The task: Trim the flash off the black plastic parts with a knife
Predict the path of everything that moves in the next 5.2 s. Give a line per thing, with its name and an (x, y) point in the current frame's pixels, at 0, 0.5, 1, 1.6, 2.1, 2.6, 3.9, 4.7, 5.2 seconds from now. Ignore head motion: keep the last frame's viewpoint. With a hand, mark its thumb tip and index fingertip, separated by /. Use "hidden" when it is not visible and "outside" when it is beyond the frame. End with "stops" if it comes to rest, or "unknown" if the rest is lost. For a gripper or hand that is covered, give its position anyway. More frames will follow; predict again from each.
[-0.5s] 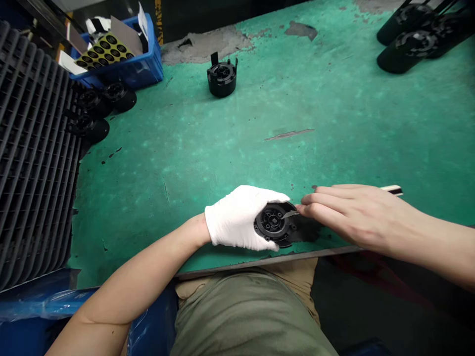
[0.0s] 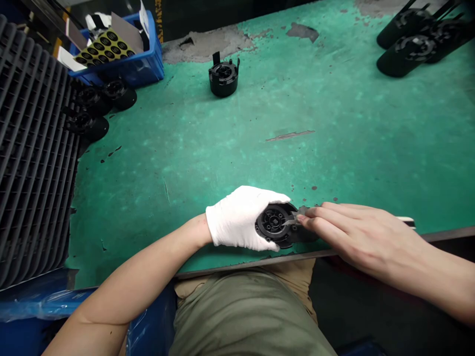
round black plastic part with prongs: (276, 223) (275, 216) (276, 218) (276, 219) (276, 220) (277, 219) (277, 219) (277, 219) (276, 214)
slim trimming knife: (341, 217) (340, 230) (342, 234) (345, 234) (354, 238) (347, 219) (341, 197) (335, 186) (350, 189)
left hand: (279, 247)/(291, 207) (285, 250)/(285, 187) (287, 250)/(284, 198) (288, 248)/(282, 210) (287, 250)/(286, 198) (282, 252)/(290, 198) (282, 241)/(290, 201) (282, 239)/(288, 206) (288, 240)/(285, 194)

